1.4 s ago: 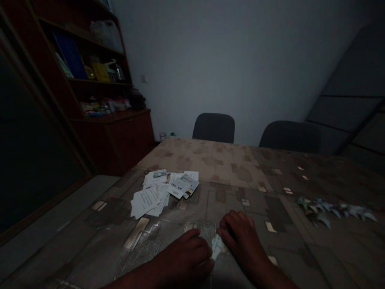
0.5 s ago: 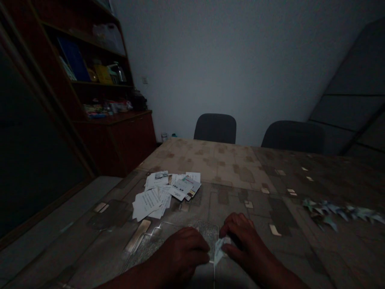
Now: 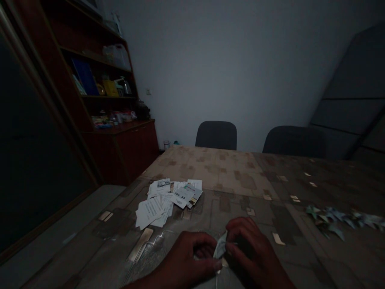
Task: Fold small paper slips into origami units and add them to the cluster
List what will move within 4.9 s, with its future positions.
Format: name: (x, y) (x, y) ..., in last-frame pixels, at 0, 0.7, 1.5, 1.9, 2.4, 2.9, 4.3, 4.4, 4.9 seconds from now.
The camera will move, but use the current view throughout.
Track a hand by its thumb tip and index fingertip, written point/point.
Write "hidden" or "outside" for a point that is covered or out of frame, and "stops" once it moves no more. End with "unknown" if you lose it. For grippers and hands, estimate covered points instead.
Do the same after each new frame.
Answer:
left hand: (220, 270)/(223, 259) (214, 251)/(216, 261) (217, 243)/(212, 244) (224, 248)/(216, 240) (223, 252)/(219, 243) (222, 255)/(220, 245) (224, 250)/(218, 245) (225, 249)/(218, 248) (225, 251)/(218, 250)
right hand: (230, 245)/(231, 249) (226, 248)/(229, 260) (230, 243)/(231, 251) (226, 250)/(229, 256) (227, 255)/(226, 256) (226, 261)/(226, 259) (227, 251)/(228, 261) stops

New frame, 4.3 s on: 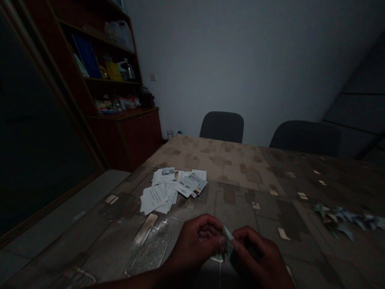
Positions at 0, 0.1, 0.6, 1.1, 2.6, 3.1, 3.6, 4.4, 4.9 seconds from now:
left hand: (230, 241)/(222, 235) (230, 240)/(222, 238) (231, 242)/(223, 240) (230, 248)/(225, 235) (226, 231)/(216, 232) (229, 236)/(217, 234) stops
right hand: (232, 241)/(232, 251) (232, 242)/(232, 251) (233, 243)/(234, 249) (229, 244)/(231, 248) (234, 240)/(233, 243) (230, 239)/(231, 245) (232, 241)/(233, 245) (228, 240)/(229, 241) (231, 239)/(235, 252)

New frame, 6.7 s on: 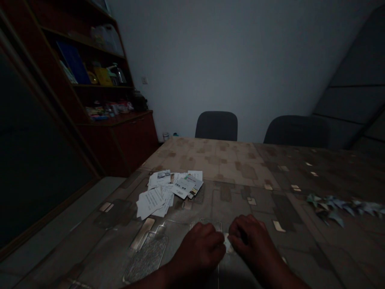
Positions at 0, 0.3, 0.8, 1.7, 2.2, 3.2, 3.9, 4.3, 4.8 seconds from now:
small folded paper slip: (228, 243) (229, 243) (227, 243) (223, 244) (223, 244) (220, 237) (220, 230) stops
left hand: (222, 246)/(220, 252) (222, 251)/(222, 252) (220, 255)/(225, 253) (210, 262)/(216, 260) (219, 247)/(214, 250) (217, 243)/(214, 246) (222, 231)/(214, 233) (226, 238)/(216, 236) (221, 227)/(216, 225)
right hand: (234, 237)/(234, 240) (235, 235)/(230, 241) (228, 244)/(238, 249) (226, 248)/(233, 254) (230, 247)/(226, 248) (228, 243)/(229, 251) (229, 243)/(230, 244) (225, 245)/(226, 247) (224, 244)/(227, 248)

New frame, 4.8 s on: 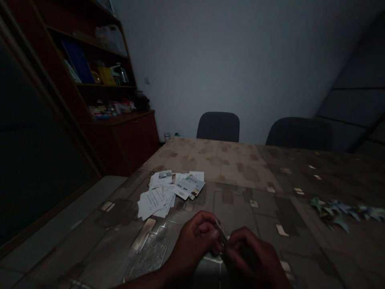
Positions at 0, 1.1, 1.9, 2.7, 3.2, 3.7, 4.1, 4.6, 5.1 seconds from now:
small folded paper slip: (222, 235) (222, 240) (225, 238) (221, 236) (224, 237) (224, 239) (223, 238) (226, 241) (223, 244)
left hand: (223, 230)/(218, 227) (223, 236)/(224, 234) (224, 238)/(222, 240) (219, 228)/(208, 239) (219, 223)/(219, 234) (224, 231)/(221, 231) (221, 230)/(219, 231) (221, 231)/(220, 232) (220, 235)/(219, 235)
right hand: (226, 248)/(229, 252) (232, 249)/(225, 246) (228, 243)/(226, 252) (229, 236)/(230, 250) (228, 239)/(232, 253) (230, 239)/(226, 255) (231, 246)/(221, 255) (232, 236)/(227, 260) (229, 240)/(223, 256)

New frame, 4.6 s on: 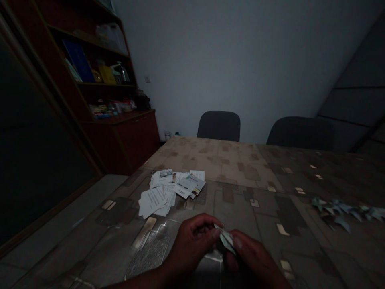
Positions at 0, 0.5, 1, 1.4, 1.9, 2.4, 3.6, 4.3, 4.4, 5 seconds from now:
left hand: (221, 230)/(221, 231) (221, 234)/(219, 234) (224, 241)/(220, 238) (219, 240)/(222, 235) (226, 242)/(226, 244) (226, 245)/(223, 245) (222, 239)/(219, 240) (221, 239)/(217, 245) (220, 238)/(217, 244) (221, 244)/(217, 251)
right hand: (232, 235)/(228, 258) (229, 239)/(224, 254) (226, 242)/(225, 255) (227, 243)/(226, 251) (229, 243)/(227, 250) (233, 245)/(230, 247) (232, 237)/(233, 241) (229, 239)/(232, 250) (231, 239)/(231, 250) (229, 244)/(231, 247)

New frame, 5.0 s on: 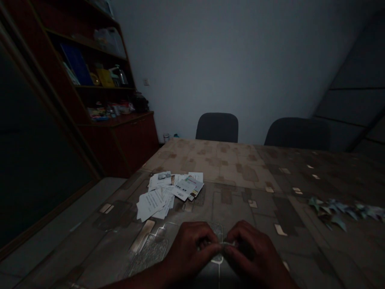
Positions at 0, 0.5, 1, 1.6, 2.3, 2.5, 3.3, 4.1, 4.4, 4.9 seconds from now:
small folded paper slip: (223, 245) (223, 244) (220, 254) (220, 254) (218, 257) (221, 240) (225, 239) (228, 240) (228, 240) (227, 243)
left hand: (219, 246)/(216, 253) (216, 244)/(210, 251) (214, 251)/(210, 258) (205, 254)/(205, 260) (203, 249)/(215, 245) (205, 249)/(214, 227) (228, 238)/(222, 232) (226, 235)/(222, 225) (228, 239)/(221, 224) (226, 238)/(221, 239)
right hand: (227, 246)/(229, 249) (233, 245)/(235, 252) (229, 250)/(228, 252) (236, 249)/(234, 255) (233, 262)/(229, 255) (226, 243)/(231, 242) (231, 248)/(233, 247) (232, 240)/(231, 248) (232, 241)/(232, 249) (231, 244)/(230, 252)

